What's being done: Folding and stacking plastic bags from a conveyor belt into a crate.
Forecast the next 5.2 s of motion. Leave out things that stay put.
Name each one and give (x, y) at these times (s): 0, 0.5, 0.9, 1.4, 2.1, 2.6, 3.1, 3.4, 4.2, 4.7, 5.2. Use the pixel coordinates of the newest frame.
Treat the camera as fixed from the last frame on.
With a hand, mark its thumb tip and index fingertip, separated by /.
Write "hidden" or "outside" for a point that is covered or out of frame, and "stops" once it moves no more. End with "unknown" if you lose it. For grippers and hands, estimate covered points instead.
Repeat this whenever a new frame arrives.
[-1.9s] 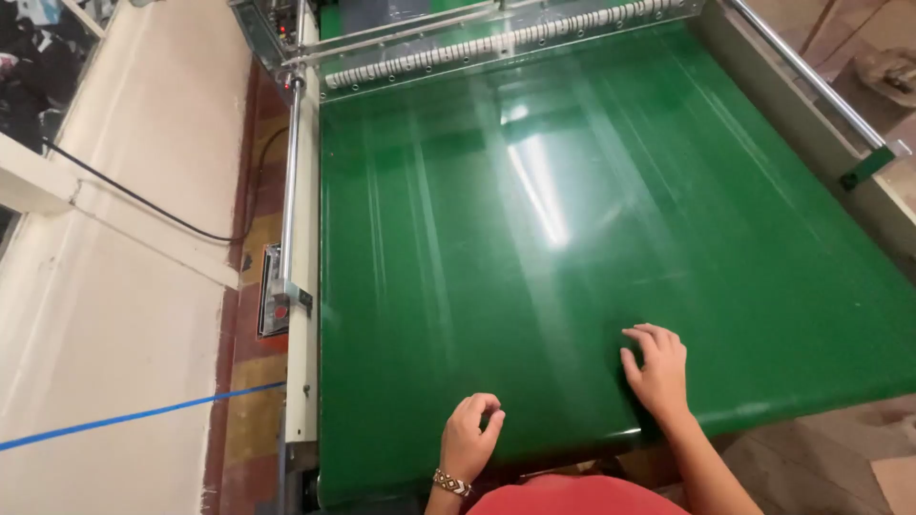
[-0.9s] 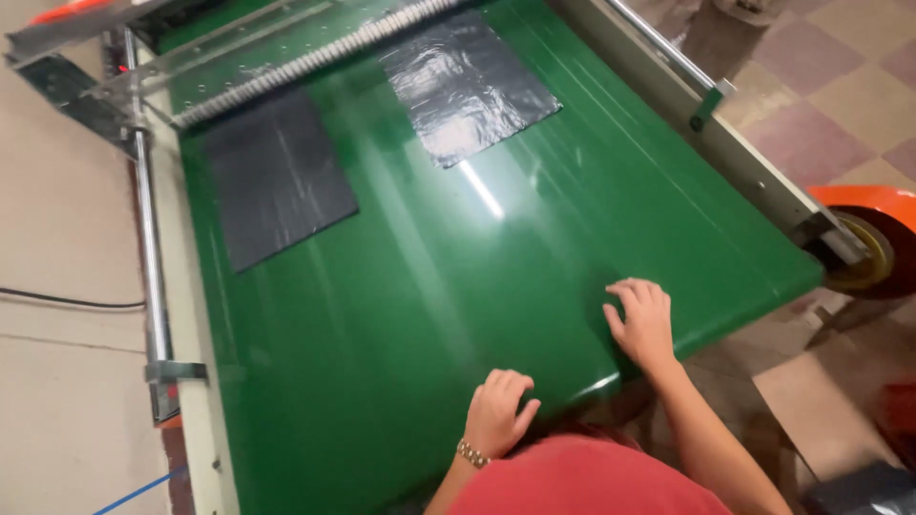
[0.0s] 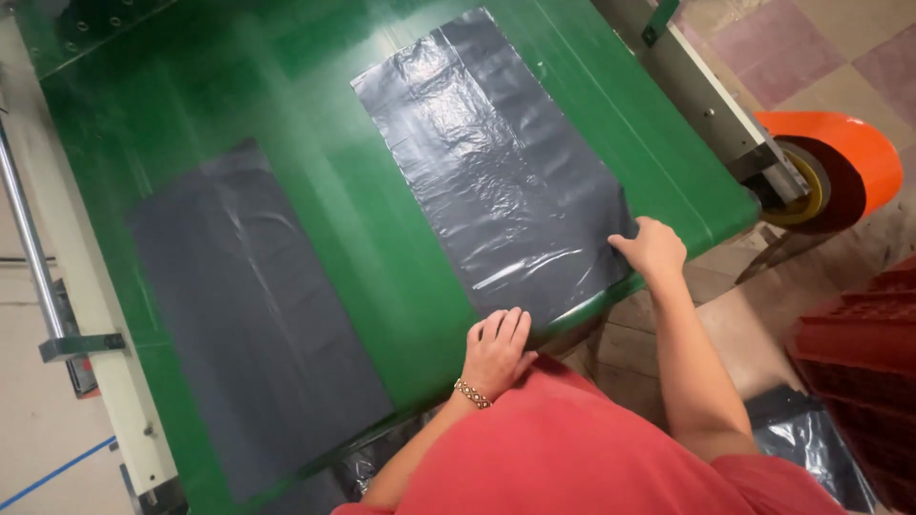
dark gray plastic bag: (494, 179) (498, 210) (492, 255) (488, 237) (481, 246) (490, 273) (491, 274) (482, 271) (513, 266) (520, 271) (520, 275)
dark gray plastic bag: (255, 315) (255, 315) (255, 315) (255, 315) (255, 315) (255, 315) (255, 315) (255, 315) (255, 315) (255, 315) (244, 334)
left hand: (536, 352)/(528, 315) (489, 352)/(480, 342) (410, 242)/(399, 237) (396, 209)/(384, 206) (401, 231)/(461, 223) (400, 280)/(396, 269) (510, 274)/(490, 237) (461, 324)/(426, 271) (466, 246)/(474, 258) (485, 268)/(452, 263) (391, 438)/(352, 411)
right hand: (611, 239)/(636, 235) (652, 238)/(652, 204) (577, 200)/(571, 189) (523, 156)/(531, 130) (517, 179)/(512, 174) (566, 282)/(556, 278) (467, 273)/(472, 232) (534, 256)/(552, 209) (545, 293)/(543, 297) (554, 309)/(569, 299) (436, 381)/(416, 357)

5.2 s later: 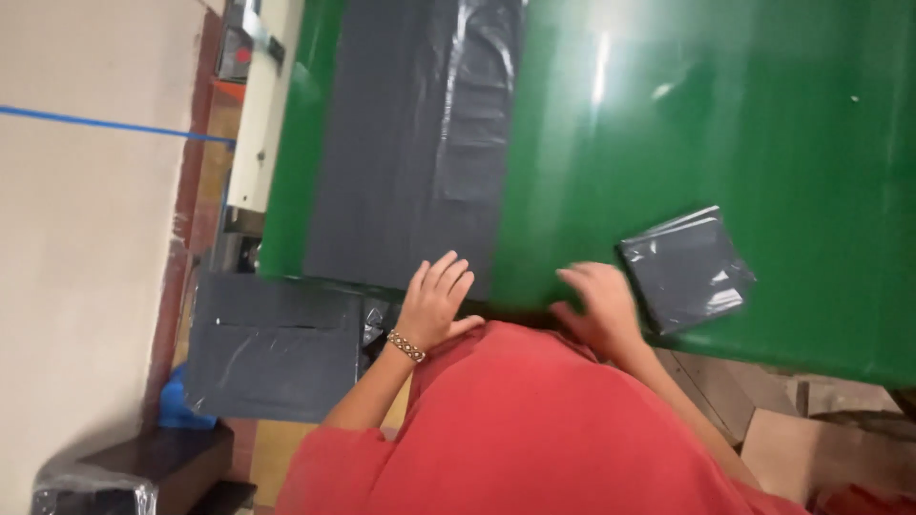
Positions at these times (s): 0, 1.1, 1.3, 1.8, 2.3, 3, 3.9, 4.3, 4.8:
dark gray plastic bag: (418, 136) (414, 112) (416, 123) (412, 150) (443, 135) (443, 125) (423, 161) (425, 165) (476, 192)
left hand: (487, 320)/(471, 273) (360, 275)/(366, 246) (322, 257)/(336, 245) (321, 244)/(325, 230) (363, 46)/(354, 42) (419, 89)/(422, 83) (363, 200)/(336, 155) (369, 201)/(362, 203) (454, 140)/(458, 198)
right hand: (555, 303)/(561, 271) (464, 252)/(455, 217) (475, 262)/(473, 255) (515, 267)/(522, 267) (512, 68)/(525, 56) (490, 50)/(500, 28) (483, 195)/(474, 194) (463, 211)/(454, 185) (463, 249)/(451, 232)

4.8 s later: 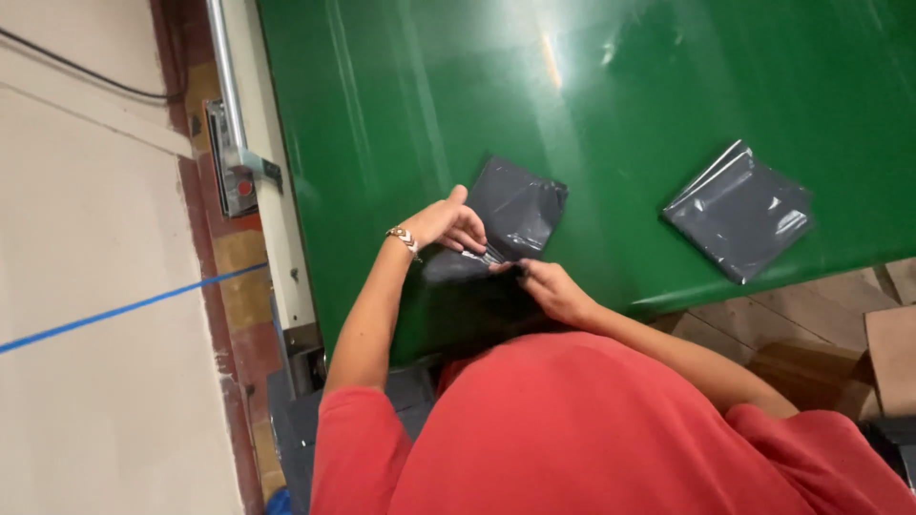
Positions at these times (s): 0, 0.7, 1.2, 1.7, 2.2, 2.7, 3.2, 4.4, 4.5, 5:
dark gray plastic bag: (739, 212) (739, 212) (739, 212) (751, 239) (715, 210) (761, 243) (890, 407) hidden hidden hidden
dark gray plastic bag: (501, 222) (538, 210) (791, 264) (844, 228) (797, 195) (895, 231) outside outside outside outside
left hand: (464, 185)/(487, 234) (498, 194)/(486, 193) (739, 241)/(724, 225) (735, 169)/(717, 163) (779, 152)/(720, 158) (815, 222)/(820, 195) outside outside outside (765, 312)/(758, 305)
right hand: (517, 280)/(498, 269) (548, 241)/(547, 228) (748, 274)/(766, 267) (873, 242)/(883, 231) (790, 202)/(801, 193) (832, 229)/outside outside outside outside (892, 324)/(898, 313)

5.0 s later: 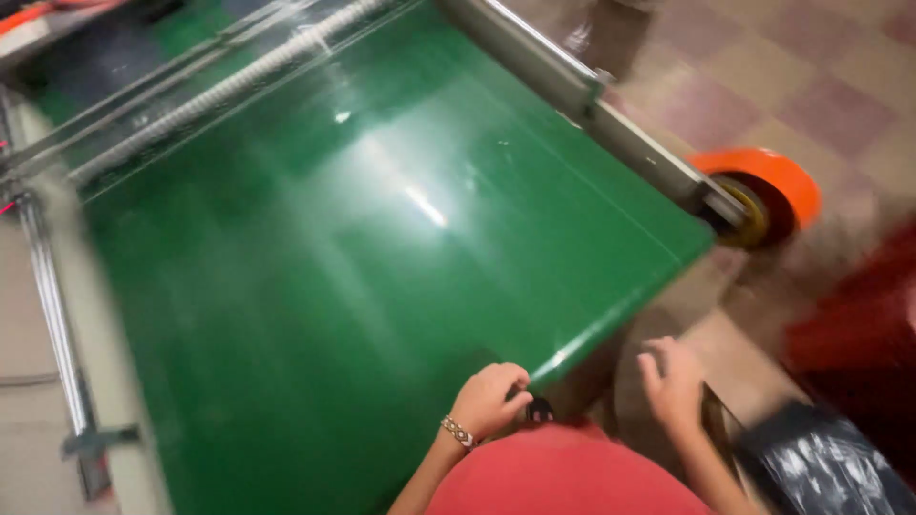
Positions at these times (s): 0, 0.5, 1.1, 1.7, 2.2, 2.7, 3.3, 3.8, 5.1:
dark gray plastic bag: hidden (208, 20) (208, 20) (208, 20) (476, 251) (475, 259) (462, 249) (464, 244) (466, 275)
left hand: (526, 396)/(522, 391) (409, 446)/(403, 444) (356, 456)/(358, 453) (465, 436)/(456, 413) (524, 404)/(516, 363) (486, 381)/(475, 378) (378, 227)/(379, 232) (383, 243)/(378, 240) (398, 297)/(384, 292)
right hand: (645, 358)/(647, 347) (466, 356)/(468, 351) (463, 352)/(464, 348) (533, 294)/(546, 273) (581, 278)/(604, 277) (601, 260)/(594, 225) (500, 185)/(513, 181) (482, 179)/(489, 163) (543, 277)/(534, 276)

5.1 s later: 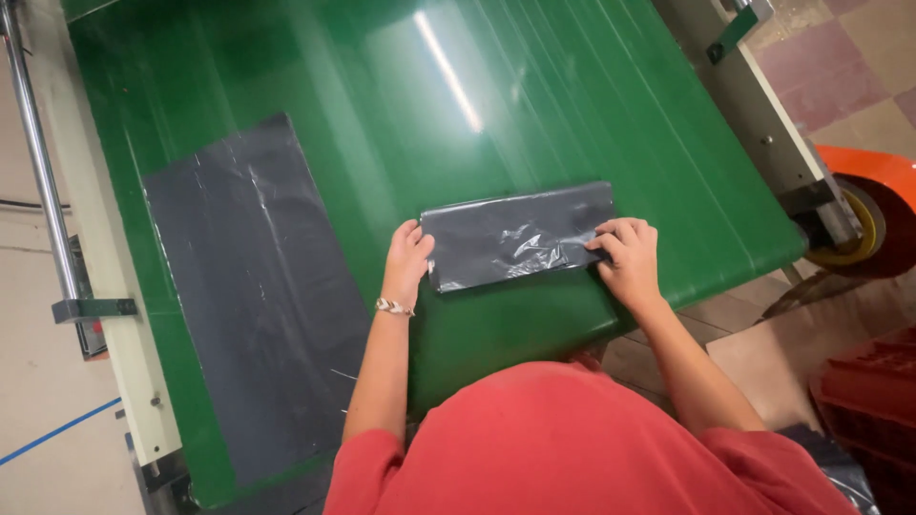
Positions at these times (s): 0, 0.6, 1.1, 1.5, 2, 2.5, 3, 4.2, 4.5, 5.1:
dark gray plastic bag: (518, 237) (519, 234) (558, 249) (566, 245) (552, 233) (561, 243) stops
dark gray plastic bag: (258, 300) (258, 300) (258, 300) (258, 300) (258, 300) (275, 308) (260, 310) (306, 336) (332, 326) (335, 313)
left hand: (429, 237)/(413, 224) (473, 276)/(464, 283) (518, 205)/(533, 254) (532, 238)/(513, 243) (501, 266)/(485, 239) (415, 433)/(363, 404) (354, 424)/(351, 422) (207, 488)/(203, 484) (190, 344)/(180, 338) (196, 308)/(189, 307)
right hand: (600, 253)/(593, 250) (563, 278)/(553, 251) (571, 294)/(559, 294) (597, 265)/(598, 260) (512, 267)/(507, 225) (403, 409)/(378, 381) (378, 398)/(333, 387) (422, 368)/(425, 362) (335, 275)/(341, 271) (305, 246)/(301, 215)

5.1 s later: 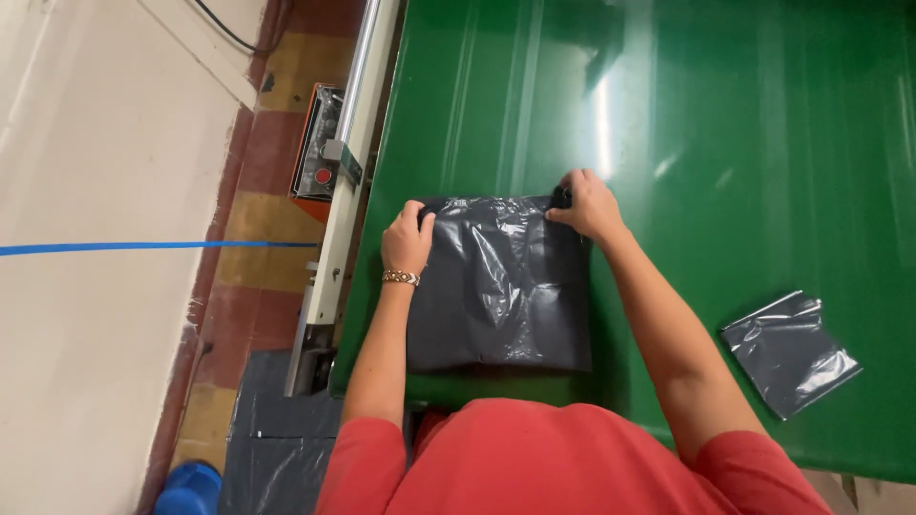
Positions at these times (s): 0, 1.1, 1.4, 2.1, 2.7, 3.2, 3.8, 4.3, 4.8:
dark gray plastic bag: (790, 353) (790, 353) (790, 353) (790, 353) (790, 353) (790, 353) (804, 344) (784, 339) (777, 332)
dark gray plastic bag: (498, 283) (496, 307) (495, 312) (542, 339) (567, 329) (578, 338) (797, 344) (775, 336) (770, 330)
left hand: (431, 214)/(423, 210) (382, 270)/(431, 270) (422, 299)/(402, 279) (529, 420)/(520, 411) (555, 316)/(535, 311) (599, 326)/(585, 320) (835, 321)/(810, 312) (808, 322)/(792, 300) (784, 313)/(778, 284)
right hand: (551, 216)/(566, 187) (569, 344)/(566, 345) (570, 360)/(566, 360) (510, 415)/(501, 394) (601, 347)/(589, 348) (637, 396)/(647, 364) (862, 380)/(867, 376) (840, 368)/(862, 356) (770, 359)/(828, 324)

